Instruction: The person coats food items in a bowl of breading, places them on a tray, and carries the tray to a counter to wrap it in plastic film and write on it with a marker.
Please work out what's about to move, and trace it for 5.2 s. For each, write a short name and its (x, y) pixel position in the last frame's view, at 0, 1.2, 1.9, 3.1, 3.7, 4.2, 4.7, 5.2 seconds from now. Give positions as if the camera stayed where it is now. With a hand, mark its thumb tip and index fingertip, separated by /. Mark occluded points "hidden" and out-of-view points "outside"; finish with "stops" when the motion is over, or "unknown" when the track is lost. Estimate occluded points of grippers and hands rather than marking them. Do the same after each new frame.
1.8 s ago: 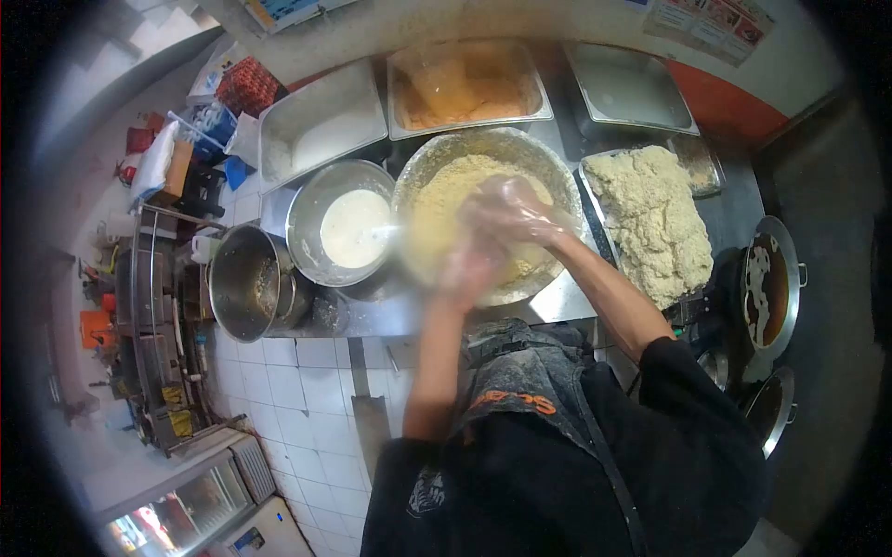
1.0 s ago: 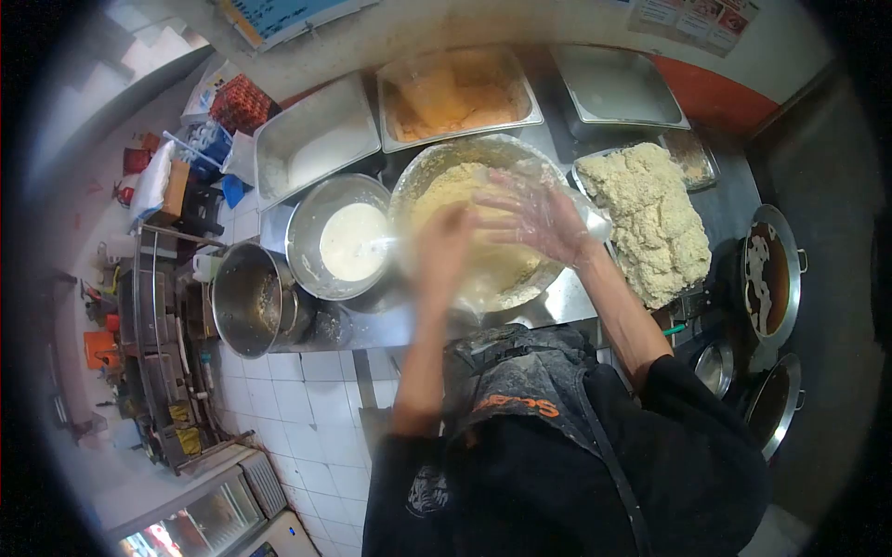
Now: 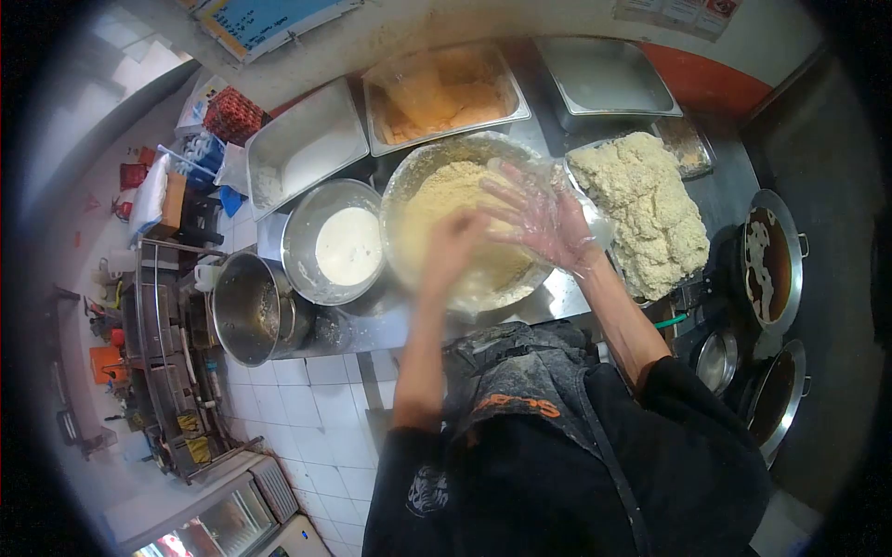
left hand: (488, 215)/(488, 219) (479, 195)/(475, 190) (491, 190)/(491, 191) (534, 257)/(531, 237) (516, 236)/(511, 225) (505, 265)/(493, 238) unknown
right hand: (558, 161)/(500, 165) (553, 179)/(493, 184) (547, 188)/(493, 200) (526, 287)/(524, 258) (541, 287)/(526, 254) (631, 302)/(623, 280) unknown

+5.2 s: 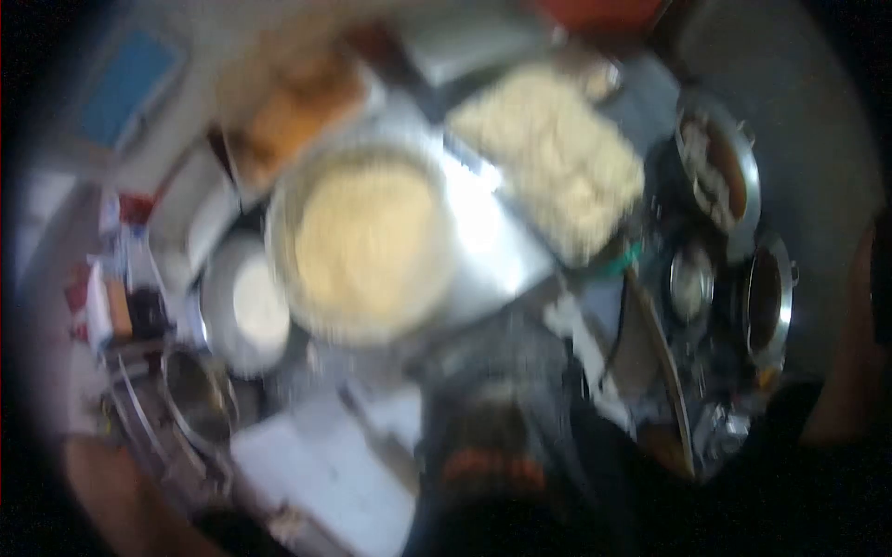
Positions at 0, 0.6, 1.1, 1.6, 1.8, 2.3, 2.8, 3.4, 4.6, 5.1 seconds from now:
metal tray of breaded food: (552, 160) (552, 160) (558, 158) (560, 173) (542, 164) (514, 254) (430, 432) outside outside outside

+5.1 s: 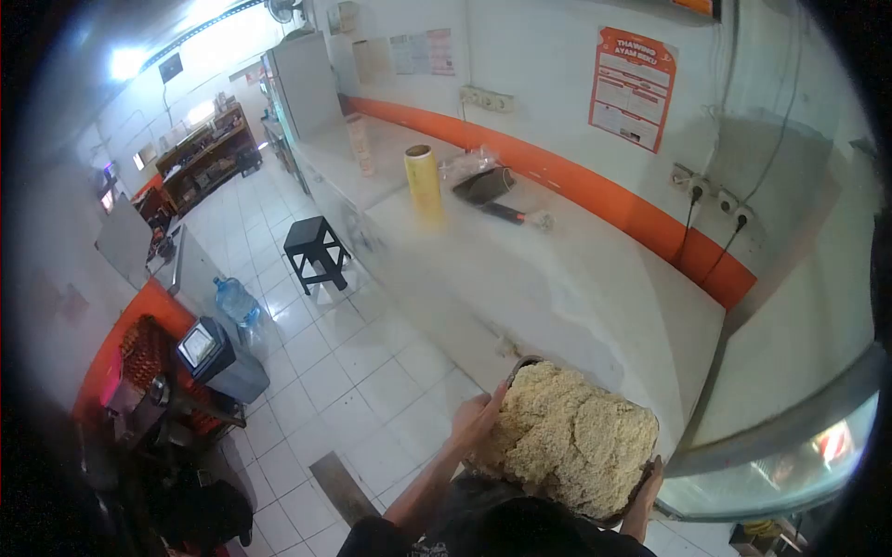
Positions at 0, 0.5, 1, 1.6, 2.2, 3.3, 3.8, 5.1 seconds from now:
metal tray of breaded food: (571, 440) (578, 336) (589, 327) stops
yellow roll of plastic film: (425, 187) (425, 187) (425, 187) (425, 187) (425, 188) (470, 240) (467, 239) (480, 252)
left hand: (502, 383)/(493, 404) (535, 282)/(525, 308) (417, 280)/(406, 276) (339, 287)/(359, 282) (385, 237)/(398, 245) (467, 240)/(472, 226) (479, 245)/(486, 237) (477, 248)/(474, 244)
right hand: (660, 456)/(644, 452) (652, 363)/(639, 366) (632, 265)/(648, 261) (355, 272)/(351, 273) (424, 198)/(437, 181) (498, 248)/(504, 250) (499, 247)/(503, 247) (508, 252)/(509, 254)

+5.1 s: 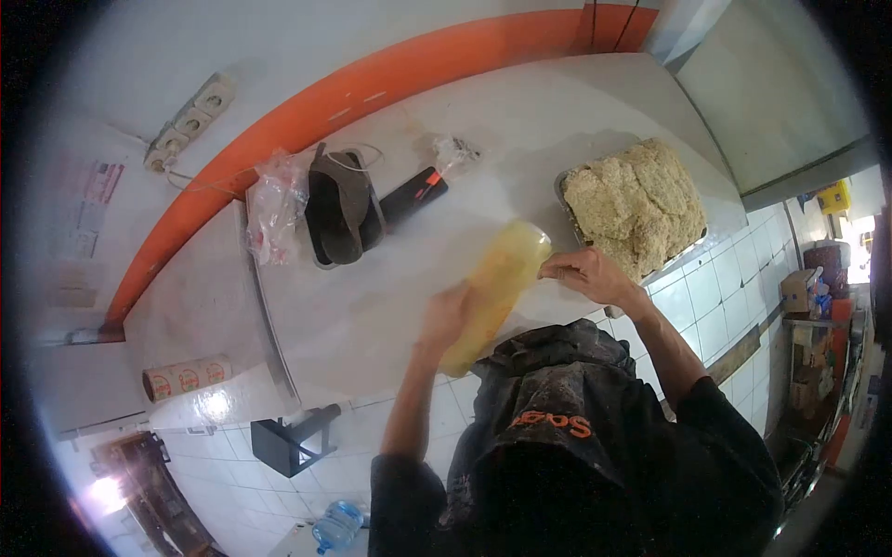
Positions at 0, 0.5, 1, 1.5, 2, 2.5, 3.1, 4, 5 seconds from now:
yellow roll of plastic film: (495, 297) (497, 297) (478, 305) (461, 300) (458, 266) (528, 164) (598, 130) (593, 140) (593, 140)
left hand: (477, 294)/(467, 296) (474, 324)/(470, 320) (454, 337)/(446, 343) (473, 355)/(438, 331) (475, 298)/(446, 292) (535, 170)/(514, 167) (647, 130)/(631, 119) (670, 345)/(664, 338) (581, 294)/(576, 291)
right hand: (553, 271)/(546, 267) (558, 265)/(554, 261) (550, 272)/(541, 268) (541, 284)/(531, 282) (496, 211)/(485, 211) (623, 93)/(613, 96) (736, 106)/(726, 103) (724, 313)/(716, 309) (704, 226)/(682, 234)

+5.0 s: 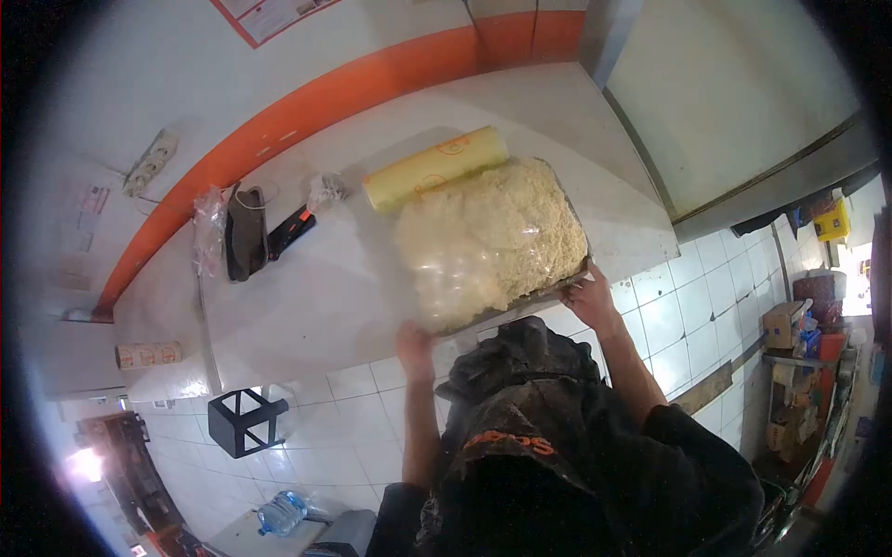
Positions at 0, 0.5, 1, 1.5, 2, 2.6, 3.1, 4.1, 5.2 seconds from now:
metal tray of breaded food: (492, 245) (493, 246) (486, 245) (480, 243) (502, 237) (476, 95) (481, 105) (501, 182) (501, 182)
yellow roll of plastic film: (436, 168) (436, 168) (436, 168) (436, 168) (436, 168) (436, 168) (436, 168) (473, 162) (515, 275)
left hand: (420, 324)/(421, 320) (410, 297)/(420, 298) (391, 280)/(408, 282) (377, 288)/(396, 284) (339, 270)/(368, 263) (389, 109)/(403, 110) (405, 104)/(407, 117) (403, 162)/(412, 177) (420, 289)/(432, 287)
right hand: (589, 256)/(564, 265) (603, 233)/(592, 252) (579, 204)/(574, 209) (584, 203)/(577, 213) (668, 196)/(654, 191) (573, 78)/(568, 84) (555, 90)/(551, 96) (548, 141)/(537, 158) (598, 232)/(584, 248)

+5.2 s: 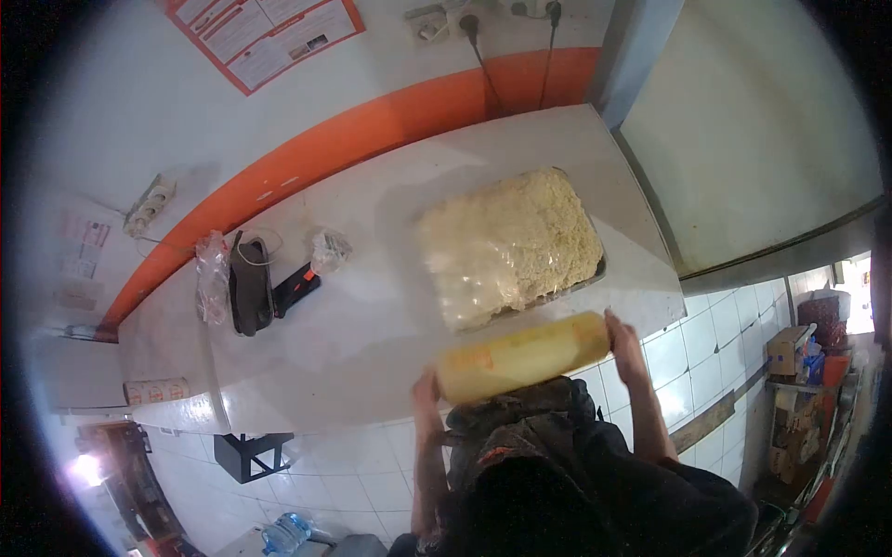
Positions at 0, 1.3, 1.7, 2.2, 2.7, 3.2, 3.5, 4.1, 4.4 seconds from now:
metal tray of breaded food: (510, 248) (510, 248) (510, 248) (508, 247) (518, 318) (518, 342) (507, 216) (483, 166) (483, 158)
yellow roll of plastic film: (523, 356) (479, 176) (472, 170) (491, 225) stops
left hand: (428, 368)/(440, 362) (411, 166)/(421, 175) (419, 169)/(425, 175) (419, 244)/(418, 254) (410, 322)/(421, 319) (357, 310)/(377, 314) (377, 167)/(390, 170) (397, 143)/(405, 155) (374, 200)/(393, 205)
right hand: (608, 311)/(593, 325) (538, 127)/(549, 119) (518, 130)/(520, 130) (582, 206)/(581, 207) (614, 272)/(611, 283) (663, 290)/(661, 275) (626, 177)/(618, 179) (548, 126)/(547, 136) (583, 153)/(565, 169)

